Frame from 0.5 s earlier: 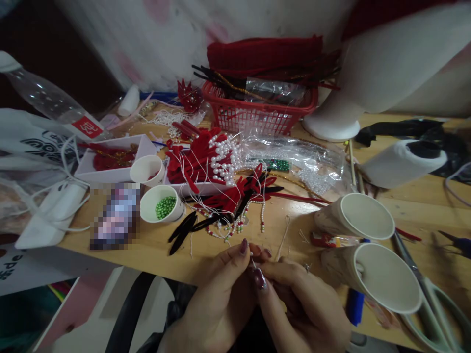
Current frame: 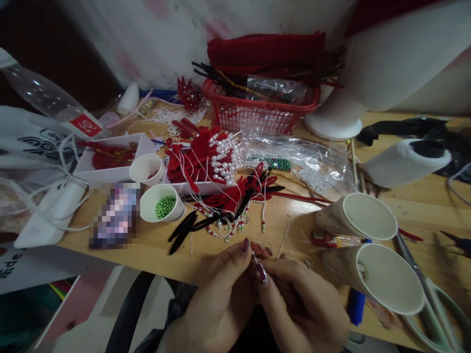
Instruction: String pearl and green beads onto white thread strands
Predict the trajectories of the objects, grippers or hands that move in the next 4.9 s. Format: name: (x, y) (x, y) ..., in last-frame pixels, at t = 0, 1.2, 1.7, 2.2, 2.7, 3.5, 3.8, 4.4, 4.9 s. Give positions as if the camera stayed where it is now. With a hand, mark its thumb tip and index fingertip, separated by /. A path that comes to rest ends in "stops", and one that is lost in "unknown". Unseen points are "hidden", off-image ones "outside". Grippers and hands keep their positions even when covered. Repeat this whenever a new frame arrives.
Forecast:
white thread strand: (256, 261) (258, 267) (262, 267) (267, 272) (263, 264) (265, 275) (264, 275) (256, 279) (252, 272)
left hand: (255, 244)/(258, 251) (260, 253)/(259, 253) (260, 256)/(257, 251) (266, 260)/(262, 259) (256, 252)/(256, 257) (254, 270)/(264, 276) (248, 273)/(267, 280) (244, 270)/(247, 282) (241, 266)/(243, 272)
right hand: (259, 274)/(254, 279) (262, 278)/(254, 280) (270, 279)/(257, 277) (272, 280)/(260, 281) (267, 273)/(254, 271) (269, 270)/(262, 272) (272, 269)/(267, 277) (268, 275)/(261, 284) (275, 279)/(262, 282)

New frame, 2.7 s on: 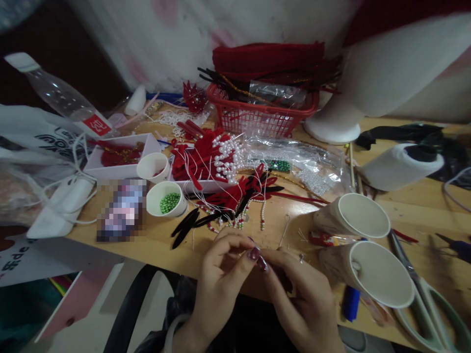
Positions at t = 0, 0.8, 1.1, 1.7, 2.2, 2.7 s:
white thread strand: (261, 257) (263, 266) (262, 267) (254, 271) (251, 264) (247, 260)
left hand: (255, 246)/(255, 251) (253, 262)/(262, 267) (247, 265)/(265, 271) (243, 262)/(245, 273) (240, 258)/(243, 264) (240, 251)/(239, 254)
right hand: (265, 265)/(253, 262) (267, 263)/(260, 263) (270, 262)/(265, 269) (266, 268)/(259, 274) (272, 271)/(259, 272) (258, 271)/(253, 259)

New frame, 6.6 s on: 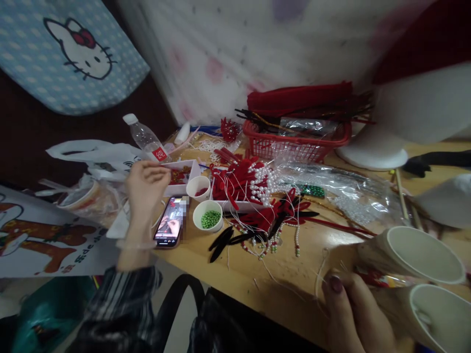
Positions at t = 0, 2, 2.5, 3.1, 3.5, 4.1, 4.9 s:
white thread strand: (318, 284) (289, 291) (287, 286) (291, 287) (294, 288) (297, 290) (292, 295)
small green bead: hidden (269, 274) (280, 280) (285, 282) (288, 285) (292, 291) (287, 294)
left hand: (167, 175)/(157, 167) (266, 268)/(277, 270) (280, 275)/(287, 274) (283, 277)/(289, 276) (285, 279)/(292, 280) (294, 288)/(297, 285) (283, 292)/(293, 287)
right hand: (328, 279)/(324, 301) (297, 304)/(288, 307) (294, 296)/(278, 294) (295, 294)/(281, 295) (298, 296)/(291, 295) (301, 295)/(292, 296) (301, 306)/(288, 300)

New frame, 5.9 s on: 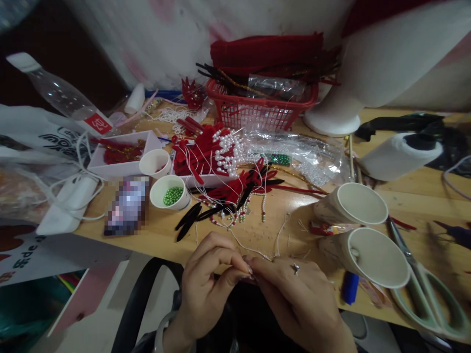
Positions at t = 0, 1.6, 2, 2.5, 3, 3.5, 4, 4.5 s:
white thread strand: (249, 265) (279, 262) (274, 249) (271, 248) (267, 244) (255, 242) (236, 241) (243, 243)
white pearl bead: hidden hidden hidden hidden hidden (219, 218) (232, 228) (240, 235)
left hand: (249, 267)/(246, 273) (295, 228)/(296, 242) (301, 157)/(308, 159) (302, 168)/(305, 171) (307, 157)/(309, 160) (225, 203)/(221, 236) (232, 220)/(237, 229) (242, 230)/(243, 233)
right hand: (262, 271)/(244, 266) (298, 261)/(281, 268) (292, 258)/(270, 255) (281, 257)/(265, 257) (279, 261)/(266, 252) (257, 252)/(247, 267) (237, 248)/(234, 267) (245, 247)/(245, 273)

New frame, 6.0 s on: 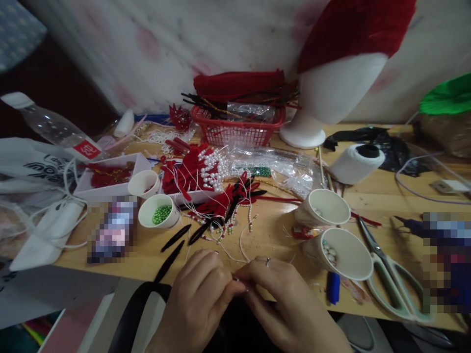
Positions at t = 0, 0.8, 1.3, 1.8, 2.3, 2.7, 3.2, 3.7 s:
white thread strand: (238, 275) (241, 262) (228, 262) (230, 266) (233, 271) (237, 276) (238, 286) (235, 279)
white pearl bead: hidden hidden (214, 255) (222, 260) (228, 265) (234, 273) (235, 286) hidden
left hand: (235, 278)/(228, 296) (230, 263)/(222, 259) (215, 255)/(216, 256) (223, 260)/(220, 262) (232, 268)/(223, 269) (238, 278)/(229, 275) (238, 294)/(230, 291) (232, 270)/(222, 285)
right hand: (245, 284)/(236, 295) (253, 271)/(242, 277) (236, 277)/(226, 288) (240, 276)/(227, 283) (245, 281)/(238, 304) (247, 287)/(246, 308) (246, 293)/(230, 303) (241, 278)/(231, 274)

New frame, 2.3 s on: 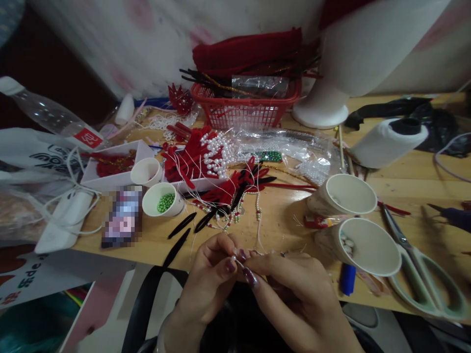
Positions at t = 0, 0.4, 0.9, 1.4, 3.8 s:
white thread strand: (240, 264) (244, 269) (246, 280) (243, 272) (210, 249)
white pearl bead: (234, 258) (241, 267) (242, 280) hidden hidden
left hand: (238, 262)/(229, 260) (246, 272)/(236, 268) (245, 289)/(237, 285) (239, 263)/(228, 276) (81, 295)/(87, 323)
right hand: (253, 275)/(245, 298) (255, 281)/(255, 302) (254, 286)/(237, 296) (249, 271)/(238, 266) (274, 223)/(270, 224)

